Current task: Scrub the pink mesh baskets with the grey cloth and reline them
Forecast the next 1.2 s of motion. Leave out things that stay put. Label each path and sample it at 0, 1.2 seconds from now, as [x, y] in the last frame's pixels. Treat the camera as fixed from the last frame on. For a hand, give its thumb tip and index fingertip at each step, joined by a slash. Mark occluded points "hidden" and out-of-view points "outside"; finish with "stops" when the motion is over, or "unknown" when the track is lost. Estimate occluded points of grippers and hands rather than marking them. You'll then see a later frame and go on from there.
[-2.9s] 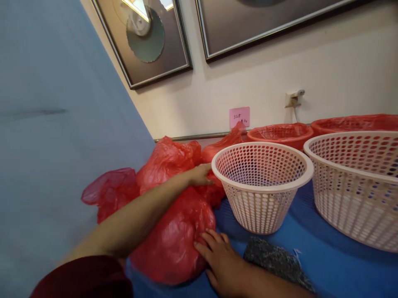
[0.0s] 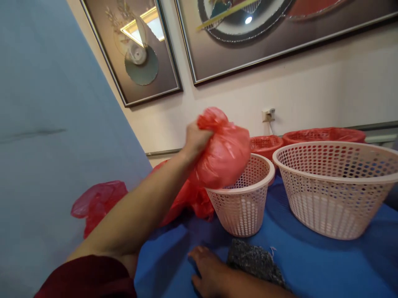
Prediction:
red plastic bag: [221, 151] [241, 175]
left hand: [215, 128]/[212, 128] [186, 202]/[193, 171]
right hand: [192, 282]/[188, 257] [196, 286]/[189, 270]

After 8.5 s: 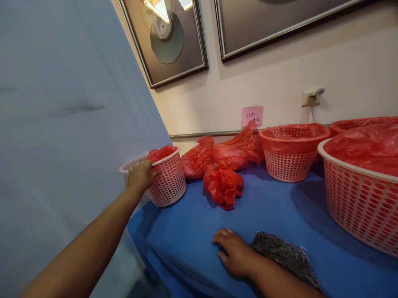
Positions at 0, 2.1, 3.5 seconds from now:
pale pink mesh basket: [159, 176] [154, 157] [154, 157]
pale pink mesh basket: [364, 189] [364, 189] [170, 198]
red plastic bag: [367, 149] [367, 149] [163, 188]
left hand: [160, 171]/[156, 169] [228, 189]/[233, 188] [154, 233]/[164, 226]
right hand: [221, 256]/[211, 246] [295, 202]/[286, 180] [197, 208]/[195, 208]

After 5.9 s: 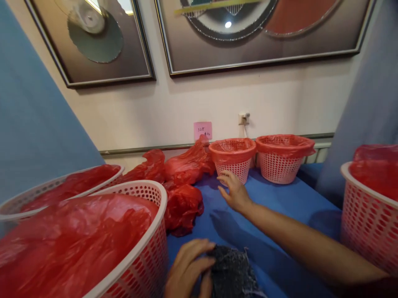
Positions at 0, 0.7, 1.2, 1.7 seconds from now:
pink mesh basket with fitted red liner: [233, 159] [232, 165] [230, 177] [231, 182]
left hand: [203, 268]/[213, 262] [226, 219]/[231, 218] [223, 215]/[228, 211] [226, 217]/[230, 214]
right hand: [221, 185]/[217, 179] [230, 158]/[231, 156] [227, 176]/[232, 177] [228, 183]/[235, 183]

